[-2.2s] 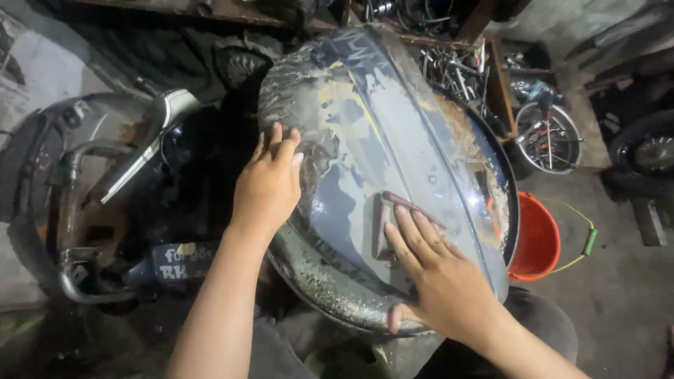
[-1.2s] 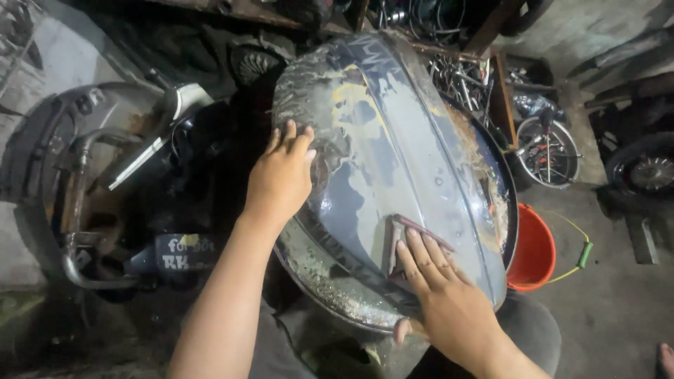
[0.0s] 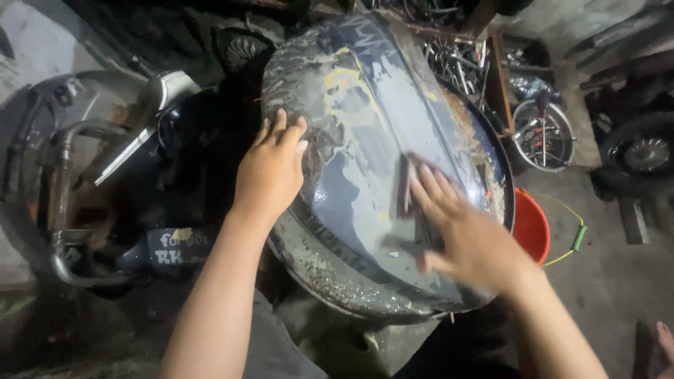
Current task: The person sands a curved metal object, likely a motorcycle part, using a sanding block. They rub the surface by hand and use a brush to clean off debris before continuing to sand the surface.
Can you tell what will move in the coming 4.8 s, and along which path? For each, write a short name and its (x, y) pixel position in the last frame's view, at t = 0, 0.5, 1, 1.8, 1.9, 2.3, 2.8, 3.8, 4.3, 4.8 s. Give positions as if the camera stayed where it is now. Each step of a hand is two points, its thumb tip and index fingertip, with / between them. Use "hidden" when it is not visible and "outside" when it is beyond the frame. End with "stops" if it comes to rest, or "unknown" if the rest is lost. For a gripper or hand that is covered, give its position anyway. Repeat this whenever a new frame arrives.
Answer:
maroon sandpaper block: (421, 185) (359, 23) (417, 147) (364, 25) (377, 39) (449, 180) (366, 28) (389, 99) (351, 20) (456, 175)
right hand: (400, 256)/(411, 169) (332, 40)/(353, 22) (400, 232)/(408, 139) (339, 38)/(358, 18) (351, 63)/(366, 36) (435, 249)/(441, 168) (349, 29)/(360, 34) (369, 140)/(378, 88) (331, 31)/(346, 34) (435, 234)/(447, 168)

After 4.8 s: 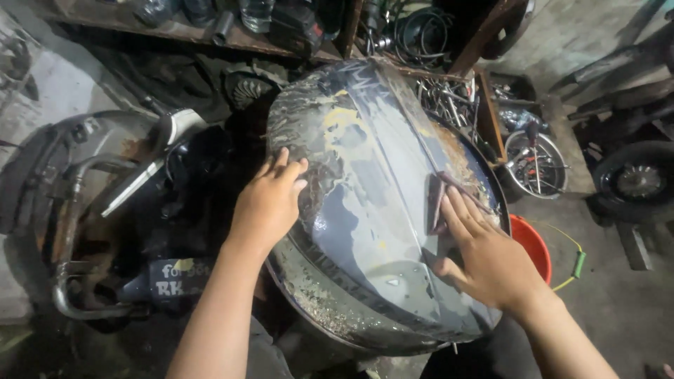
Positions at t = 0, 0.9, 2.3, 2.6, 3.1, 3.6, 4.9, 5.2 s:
maroon sandpaper block: (449, 203) (361, 78) (372, 122) (413, 201) (353, 76) (390, 166) (410, 205) (429, 230)
right hand: (431, 260)/(440, 196) (346, 87)/(354, 78) (369, 158)/(364, 114) (400, 278)/(407, 194) (323, 110)/(352, 76) (374, 236)/(380, 158) (391, 278)/(400, 193) (410, 308)/(417, 218)

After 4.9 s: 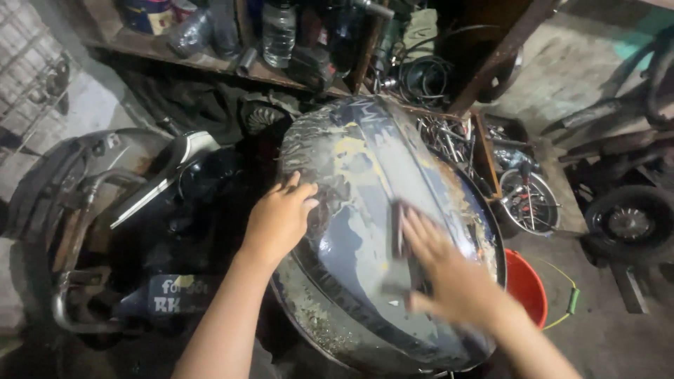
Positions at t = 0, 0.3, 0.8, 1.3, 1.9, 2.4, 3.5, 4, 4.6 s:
maroon sandpaper block: (412, 228) (429, 252) (364, 113) (402, 226) (359, 155) (377, 204) (373, 213) (376, 210) (361, 174)
right hand: (392, 297)/(403, 217) (410, 325)/(418, 241) (339, 135)/(355, 117) (392, 315)/(393, 222) (347, 192)/(345, 153) (359, 284)/(365, 199) (360, 302)/(366, 213) (359, 277)/(365, 200) (351, 235)/(352, 171)

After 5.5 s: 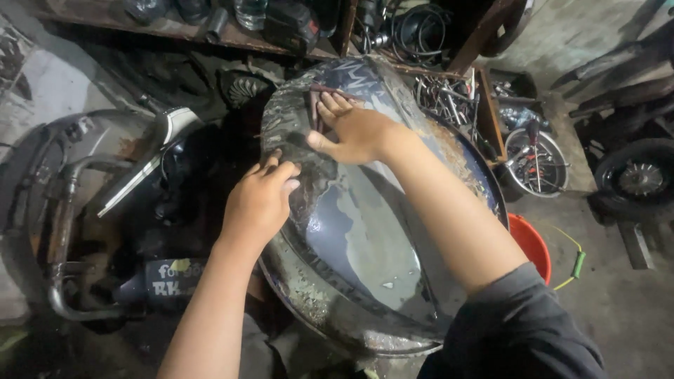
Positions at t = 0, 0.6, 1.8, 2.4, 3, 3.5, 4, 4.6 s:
maroon sandpaper block: (327, 109) (383, 250) (372, 223) (344, 160) (358, 156) (341, 136) (394, 252) (340, 94)
right hand: (306, 140)/(322, 108) (353, 324)/(372, 240) (358, 312)/(363, 215) (344, 250)/(334, 153) (360, 238)/(351, 147) (324, 199)/(331, 130) (371, 330)/(385, 237) (318, 133)/(335, 94)

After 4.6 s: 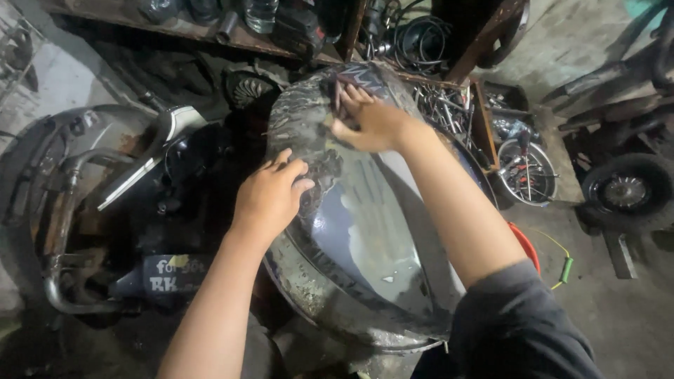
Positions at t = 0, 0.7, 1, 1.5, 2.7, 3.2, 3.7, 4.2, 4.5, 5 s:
maroon sandpaper block: (350, 98) (388, 207) (347, 118) (374, 197) (380, 206) (373, 184) (353, 139) (387, 216) (349, 127) (370, 187)
right hand: (329, 133)/(344, 98) (375, 286)/(380, 198) (330, 154)/(342, 114) (356, 274)/(366, 191) (370, 302)/(370, 200) (351, 263)/(363, 176) (329, 203)/(344, 135) (360, 301)/(377, 205) (327, 173)/(345, 125) (357, 270)/(362, 184)

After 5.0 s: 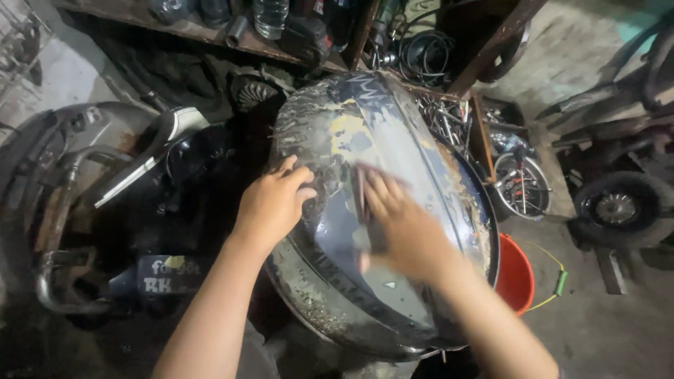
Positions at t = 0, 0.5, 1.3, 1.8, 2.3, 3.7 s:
maroon sandpaper block: (374, 192) (378, 195) (395, 218) (379, 195) (355, 132) (379, 249)
right hand: (358, 274)/(366, 188) (352, 267)/(367, 183) (361, 317)/(383, 208) (361, 256)/(366, 179) (338, 184)/(346, 129) (335, 324)/(368, 234)

